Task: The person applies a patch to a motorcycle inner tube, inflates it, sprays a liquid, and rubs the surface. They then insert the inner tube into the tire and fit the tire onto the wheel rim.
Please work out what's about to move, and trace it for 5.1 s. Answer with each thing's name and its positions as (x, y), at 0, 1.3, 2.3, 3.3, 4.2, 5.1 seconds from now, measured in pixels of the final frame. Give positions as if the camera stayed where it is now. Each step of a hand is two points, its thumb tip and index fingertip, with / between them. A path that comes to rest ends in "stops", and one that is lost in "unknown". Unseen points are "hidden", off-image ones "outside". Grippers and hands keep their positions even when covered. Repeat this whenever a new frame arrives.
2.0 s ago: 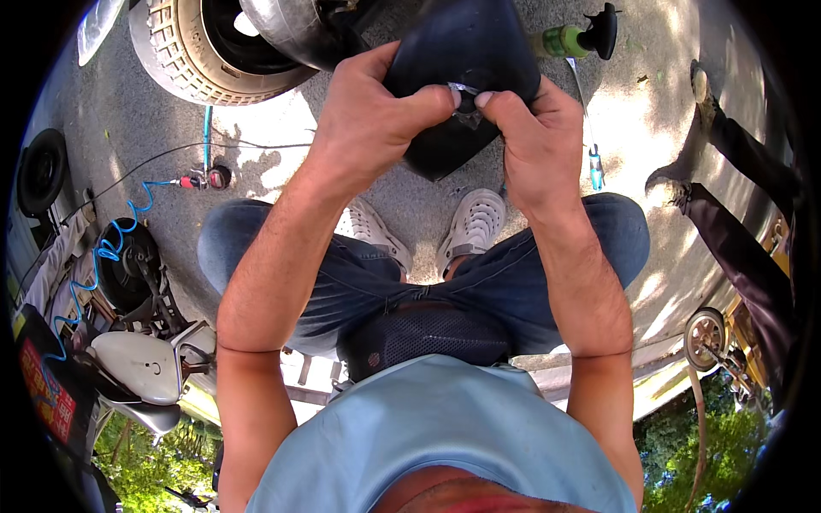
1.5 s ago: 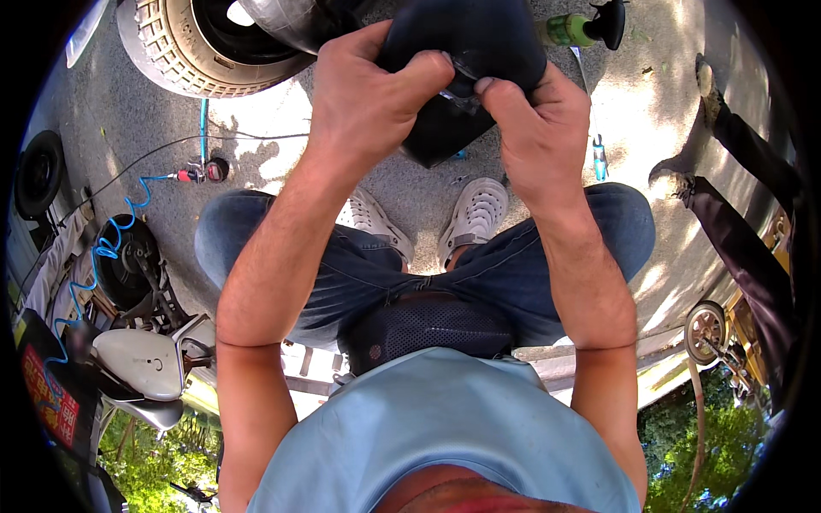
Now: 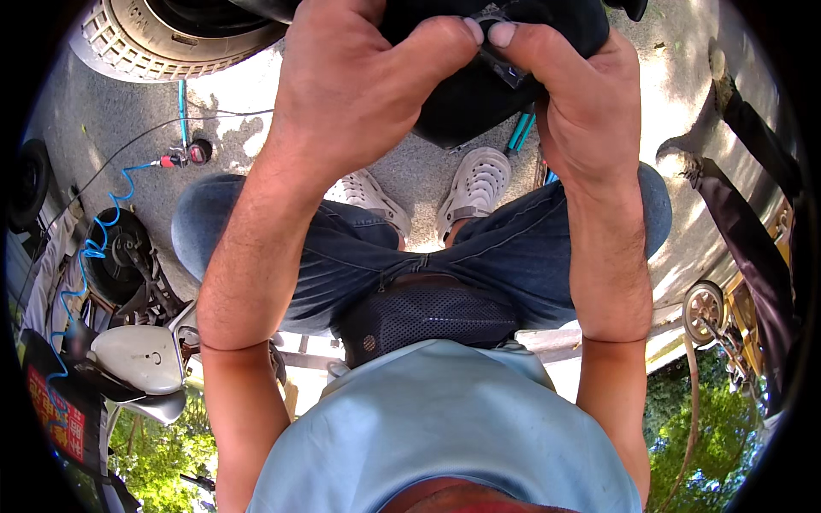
black rubber inner tube: (485, 62) (472, 63) (472, 61) (482, 51) (467, 53) (450, 60)
left hand: (469, 28)/outside (473, 24)/outside (455, 25)/outside outside outside (411, 8)/outside
right hand: (515, 31)/(486, 6) (489, 45)/(480, 16) (487, 52)/(473, 16) (486, 31)/outside (466, 36)/outside (455, 4)/outside

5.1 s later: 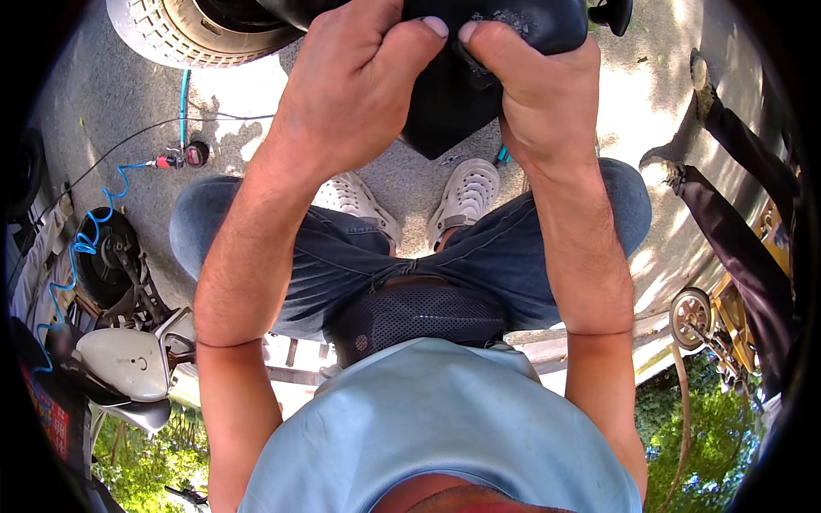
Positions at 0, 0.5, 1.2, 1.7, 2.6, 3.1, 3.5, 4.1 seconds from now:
black rubber inner tube: (462, 64) (464, 63) (470, 51) (456, 46) (447, 54) (442, 62) stops
left hand: (434, 17)/outside (431, 9)/(432, 14) (463, 54)/outside (450, 49)/outside (434, 35)/outside (427, 11)/outside (437, 3)/outside (439, 0)/outside
right hand: (468, 16)/outside (471, 25)/outside (482, 56)/(462, 2) (475, 51)/outside (472, 52)/outside (481, 27)/outside (468, 31)/outside (478, 25)/outside

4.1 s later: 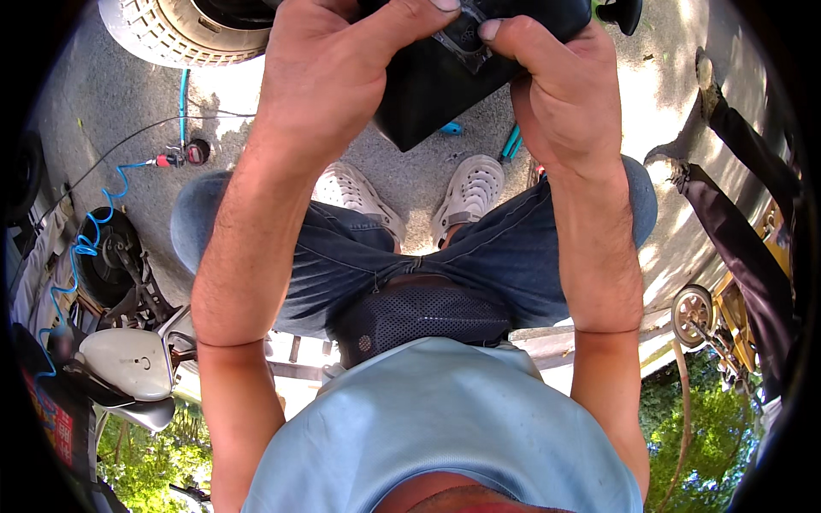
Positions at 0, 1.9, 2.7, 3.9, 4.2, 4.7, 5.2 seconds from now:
black rubber inner tube: (452, 62) (509, 46) (526, 79) (526, 74) (530, 59) (529, 47) (526, 36)
long screwdriver with teal and black handle: hidden (673, 134) (566, 140) (564, 132) (563, 130) (554, 119) (548, 117)
left hand: outside (529, 71)/(512, 59) (581, 32)/(586, 34) (571, 16)/(585, 27) (565, 5)/(592, 22) outside/(580, 12) outside
right hand: (487, 22)/outside (672, 114)/(682, 104) (577, 103)/(600, 74) (588, 94)/(599, 59) (596, 64)/(602, 38) (589, 51)/(596, 30) (579, 35)/(591, 12)

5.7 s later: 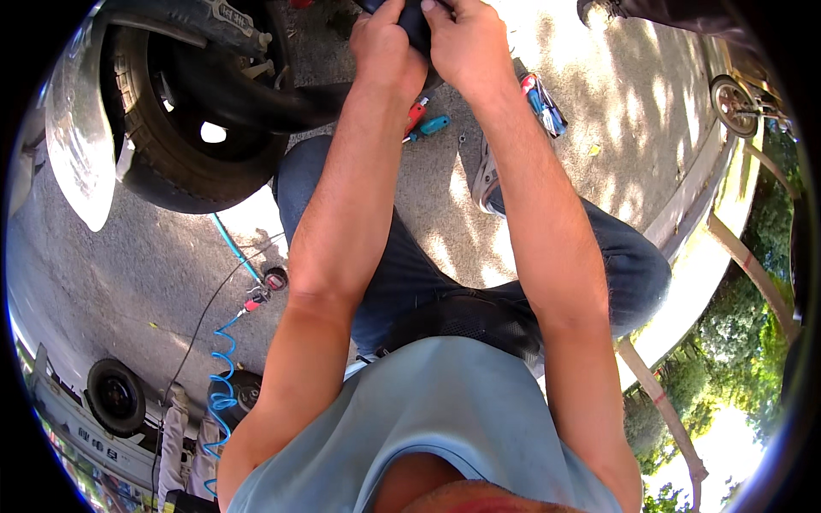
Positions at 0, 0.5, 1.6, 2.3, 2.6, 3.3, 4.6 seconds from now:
black rubber inner tube: (416, 28) (416, 29) (401, 35) (414, 33) (413, 35) (441, 42) (422, 40)
long screwdriver with teal and black handle: (470, 62) (467, 74) (452, 81) (461, 78) (459, 79) (543, 66) (540, 58)
right hand: (432, 1)/outside outside (409, 11)/outside (419, 2)/outside (425, 13)/outside (455, 13)/outside (445, 14)/outside

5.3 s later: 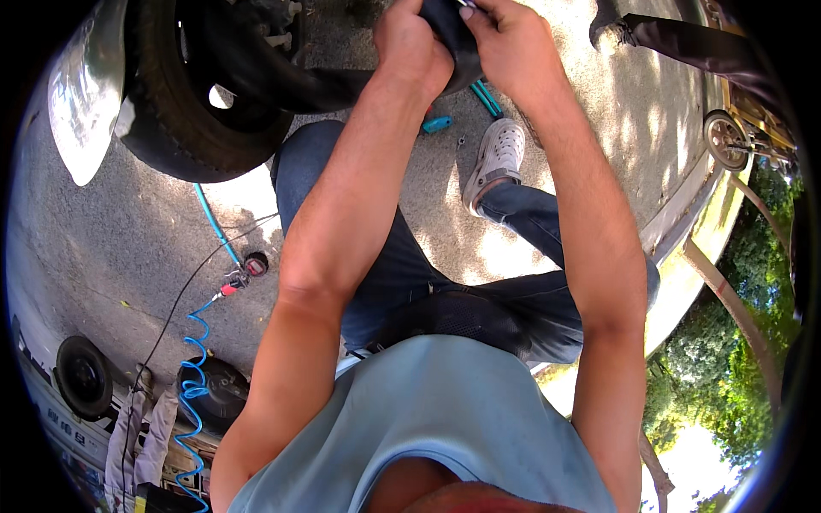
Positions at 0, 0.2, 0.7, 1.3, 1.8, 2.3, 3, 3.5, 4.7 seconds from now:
black rubber inner tube: (454, 45) (458, 46) (452, 42) (449, 39) (454, 42) (442, 37) (443, 30) (448, 36) (452, 47)
long screwdriver with teal and black handle: (532, 74) (529, 68) (523, 76) (531, 77) (564, 89) (557, 86) (551, 84) (563, 80) (592, 38)
right hand: (469, 7)/outside outside (465, 14)/outside (483, 14)/outside (483, 14)/outside (476, 11)/outside (472, 7)/outside (470, 4)/outside outside

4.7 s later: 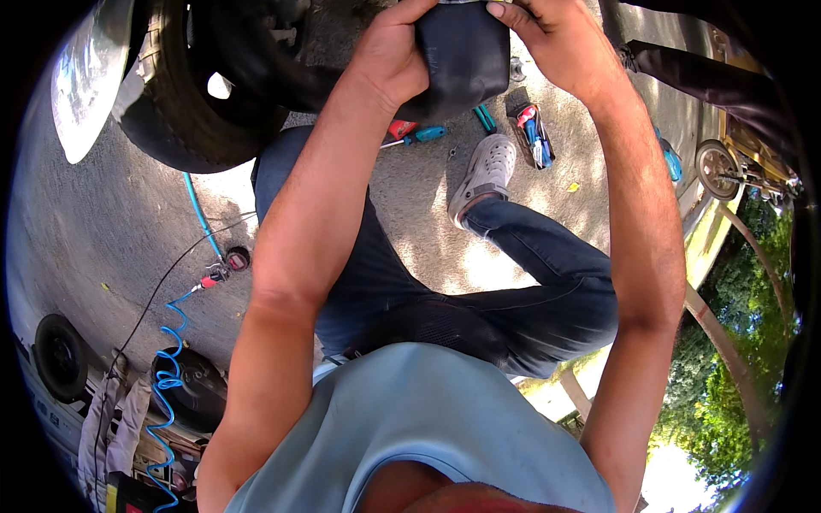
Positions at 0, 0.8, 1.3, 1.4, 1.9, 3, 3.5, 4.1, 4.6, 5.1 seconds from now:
black rubber inner tube: (455, 58) (437, 50) (440, 37) (443, 37) (439, 43) (440, 45) (458, 60) (462, 78) stops
long screwdriver with teal and black handle: (597, 62) (491, 83) (491, 87) (497, 87) (488, 89) (484, 100) (607, 111) (596, 108) (598, 125) (597, 111)
left hand: outside outside outside outside outside outside outside outside outside/(453, 1) outside
right hand: (493, 3)/outside (463, 28)/(455, 6) (464, 16)/outside (467, 12)/outside (456, 7)/outside (450, 11)/outside (512, 39)/(493, 2) (495, 45)/(476, 4) (504, 61)/(481, 12) (495, 56)/(466, 10)

